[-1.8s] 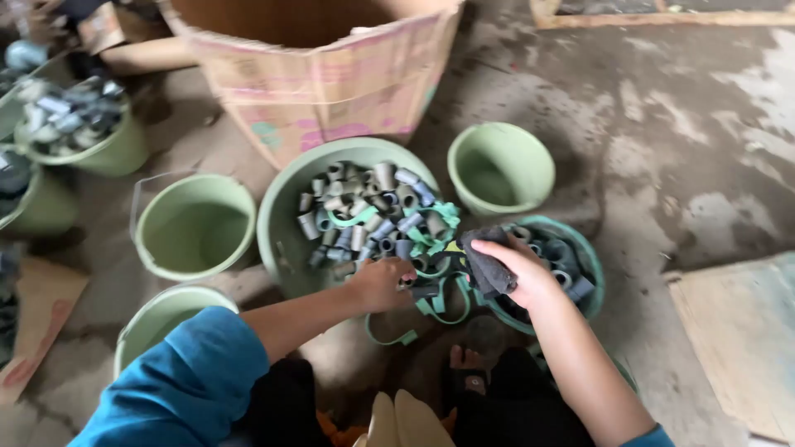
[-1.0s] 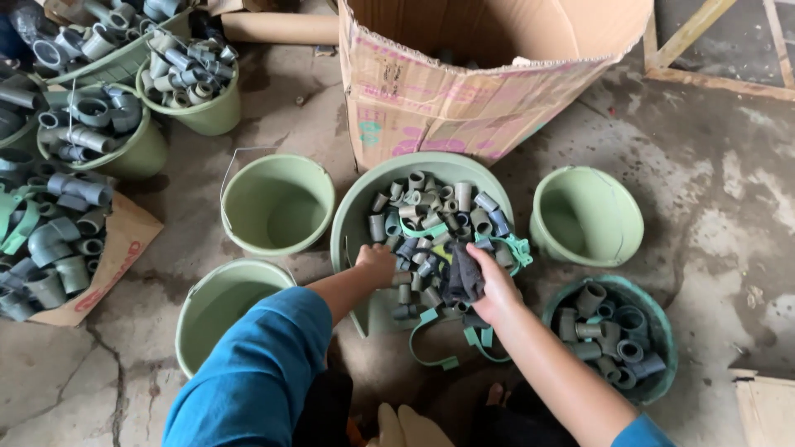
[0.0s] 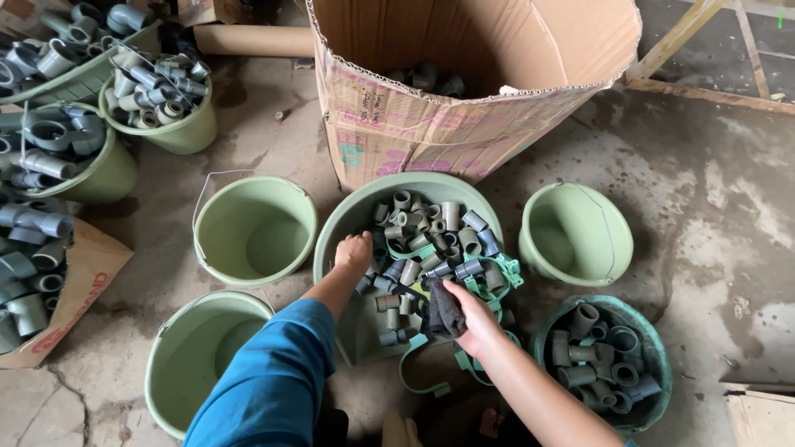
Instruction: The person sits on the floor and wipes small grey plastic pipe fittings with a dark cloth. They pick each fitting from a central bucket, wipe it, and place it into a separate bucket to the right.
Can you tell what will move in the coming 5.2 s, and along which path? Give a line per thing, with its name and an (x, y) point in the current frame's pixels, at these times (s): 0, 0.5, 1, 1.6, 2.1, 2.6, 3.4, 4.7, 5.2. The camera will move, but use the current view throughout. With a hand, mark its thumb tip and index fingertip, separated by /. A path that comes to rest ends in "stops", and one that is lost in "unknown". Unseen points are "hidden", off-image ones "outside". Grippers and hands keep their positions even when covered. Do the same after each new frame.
dark grey cloth with lime patch: (442, 310) (474, 316) (464, 367) (490, 376) (472, 368) (465, 443) (465, 411) (439, 358) (497, 441)
olive-grey pipe coupling: hidden (404, 291) (441, 360) (450, 334) (437, 356) (429, 426) hidden (422, 367) (454, 429)
left hand: (365, 243)/(366, 242) (394, 270)/(403, 256) (445, 343)/(440, 311) (453, 368)/(445, 311) (441, 375)/(443, 328) (438, 433)/(443, 392) (455, 396)/(453, 378) (420, 329)/(425, 352) (452, 431)/(461, 395)
right hand: (442, 281)/(440, 288) (486, 289)/(479, 296) (489, 332)/(465, 330) (514, 336)/(500, 347) (435, 421)/(472, 313) (476, 436)/(430, 374) outside/(441, 383) (442, 359)/(410, 335) (452, 431)/(427, 377)

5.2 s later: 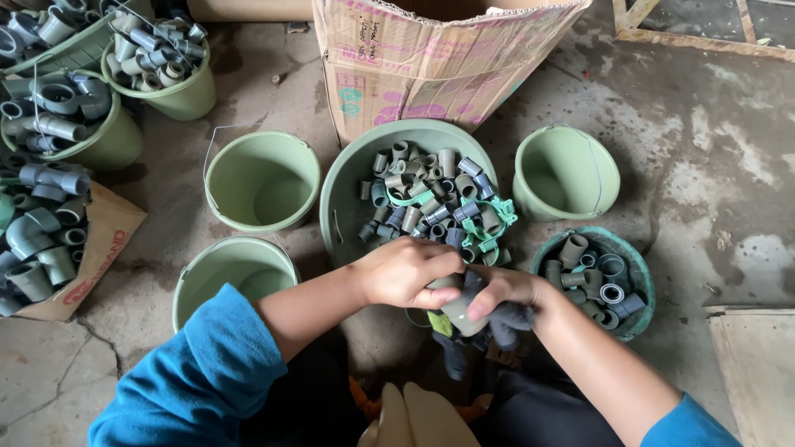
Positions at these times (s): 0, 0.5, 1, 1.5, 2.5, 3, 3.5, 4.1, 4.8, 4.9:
dark grey cloth with lime patch: (494, 319) (501, 293) (470, 241) (492, 276) (456, 242) (465, 314) (474, 330) (460, 253) (485, 270) (499, 252)
olive-grey pipe coupling: (457, 305) (462, 269) (445, 224) (453, 245) (434, 239) (443, 273) (449, 312) (438, 250) (429, 221) (428, 216)
left hand: (455, 293)/(462, 273) (459, 276)/(475, 211) (461, 241)/(443, 214) (440, 218)/(461, 212) (447, 263)/(427, 217) (456, 291)/(463, 252) (443, 304)/(458, 287) (432, 227)/(436, 260) (409, 181)/(430, 201) (406, 178)/(427, 197)
right hand: (455, 311)/(432, 277) (471, 298)/(442, 257) (436, 271)/(473, 194) (476, 249)/(475, 257) (443, 252)/(449, 206) (442, 326)/(434, 272) (446, 354)/(423, 306) (463, 239)/(446, 222) (454, 286)/(462, 232) (474, 268)/(492, 217)

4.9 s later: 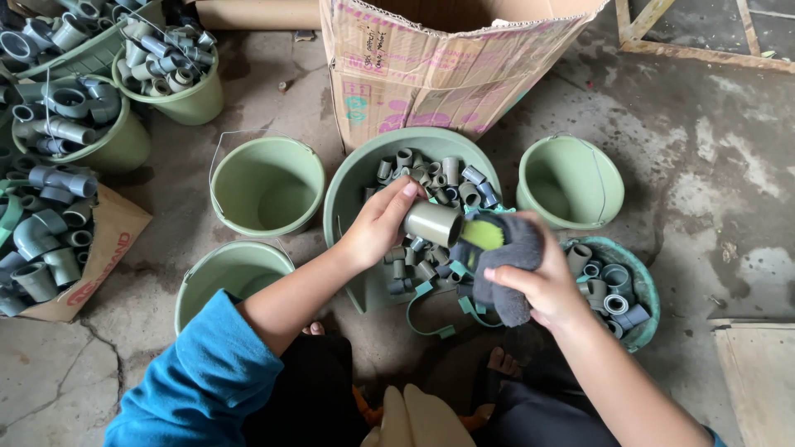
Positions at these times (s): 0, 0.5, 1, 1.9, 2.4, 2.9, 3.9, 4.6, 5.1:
dark grey cloth with lime patch: (503, 261) (490, 265) (477, 267) (498, 260) (506, 259) (499, 261) (478, 262) (494, 275) (497, 260)
olive-grey pipe coupling: (432, 223) (456, 231) (441, 249) (460, 228) (460, 234) (446, 242) (451, 228) (455, 259) (460, 237)
left hand: (411, 185)/(431, 204) (451, 235)/(443, 209) (430, 214)/(428, 231) (455, 258)/(453, 198) (459, 239)/(447, 235) (434, 199)/(432, 256) (437, 238)/(443, 214) (461, 287)/(451, 252) (462, 277)/(465, 211)
right hand: (478, 276)/(497, 225) (462, 253)/(477, 235) (457, 274)/(468, 258) (473, 251)/(491, 234) (476, 256)/(495, 240) (473, 253)/(484, 249) (454, 264)/(469, 225) (468, 293)/(485, 269) (464, 264)/(481, 240)

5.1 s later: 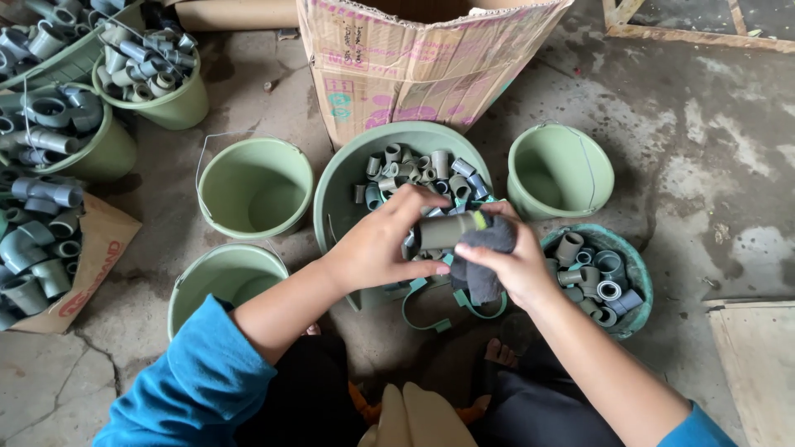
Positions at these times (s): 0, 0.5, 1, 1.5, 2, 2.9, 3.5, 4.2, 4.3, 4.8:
dark grey cloth with lime patch: (484, 252) (465, 267) (474, 256) (499, 246) (482, 290) (514, 286) (642, 279) (694, 316) (695, 312) (596, 261)
olive-grey pipe coupling: (446, 231) (424, 251) (436, 239) (408, 248) (441, 259) (495, 264) (606, 250) (610, 243) (612, 243) (604, 246)
left hand: (449, 271)/(449, 205) (421, 227)/(428, 272) (429, 212)/(429, 220) (410, 209)/(414, 257) (443, 275)/(437, 240) (486, 261)/(486, 222) (588, 253)/(572, 246) (599, 258)/(593, 240) (601, 260)/(591, 241) (452, 269)/(449, 248)
right hand: (451, 257)/(468, 233) (445, 258)/(457, 261) (449, 259)/(471, 244) (474, 257)/(484, 223) (460, 271)/(454, 256) (476, 287)/(490, 261) (625, 269)/(648, 264) (687, 291)/(695, 303) (685, 287)/(692, 298) (588, 261)/(600, 248)

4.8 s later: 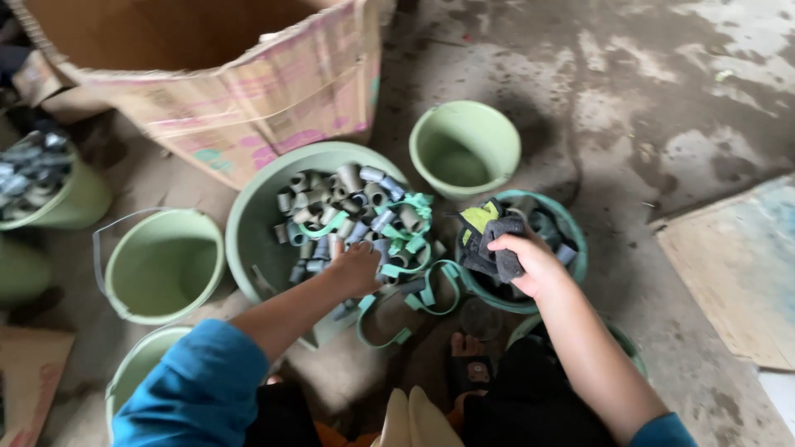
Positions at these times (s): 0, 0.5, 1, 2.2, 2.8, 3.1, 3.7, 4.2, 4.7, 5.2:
dark grey cloth with lime patch: (489, 240) (350, 249) (381, 226) (402, 231) (415, 230) (398, 239) (328, 306) (345, 268) (365, 281) (359, 280)
blue-grey pipe fitting: hidden hidden hidden hidden hidden hidden (281, 274) (295, 284) (280, 319) (258, 326)
left hand: (382, 281)/(375, 261) (345, 333)/(342, 315) (361, 276)/(354, 250) (372, 287)/(371, 254) (359, 281)/(356, 263) (353, 257)/(339, 230) (293, 267)/(290, 255) (277, 267)/(279, 265) (275, 289)/(299, 264) (267, 303)/(271, 304)
right hand: (479, 243)/(493, 224) (338, 243)/(351, 231) (374, 215)/(388, 208) (399, 221)/(412, 207) (411, 221)/(426, 213) (386, 236)/(404, 226) (313, 296)/(318, 282) (343, 261)/(342, 253) (368, 279)/(350, 252) (380, 269)/(367, 263)

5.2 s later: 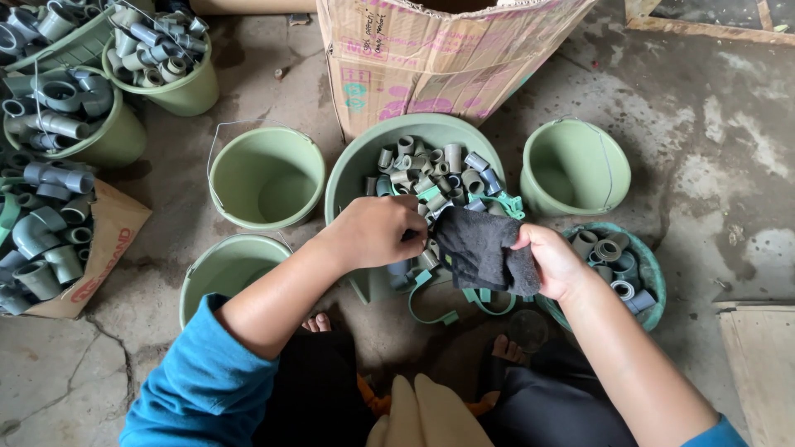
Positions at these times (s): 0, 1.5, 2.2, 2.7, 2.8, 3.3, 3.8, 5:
dark grey cloth with lime patch: (484, 251) (480, 296) (447, 253) (467, 280) (461, 288) (444, 245) (462, 288) (470, 259)
blue-grey pipe fitting: (402, 258) (461, 267) (454, 258) (449, 251) (450, 251) (452, 250) (454, 250) (459, 220)
left hand: (419, 241)/(418, 243) (462, 287)/(473, 254) (442, 219)/(439, 252) (458, 260)/(465, 233) (455, 268)/(465, 243) (443, 215)/(436, 254) (469, 242)/(467, 229) (467, 237)/(458, 187)
right hand: (512, 247)/(497, 238) (465, 310)/(460, 276) (462, 248)/(460, 237) (453, 290)/(450, 263) (443, 304)/(440, 272) (463, 243)/(457, 225) (439, 297)/(431, 264) (453, 250)/(457, 212)

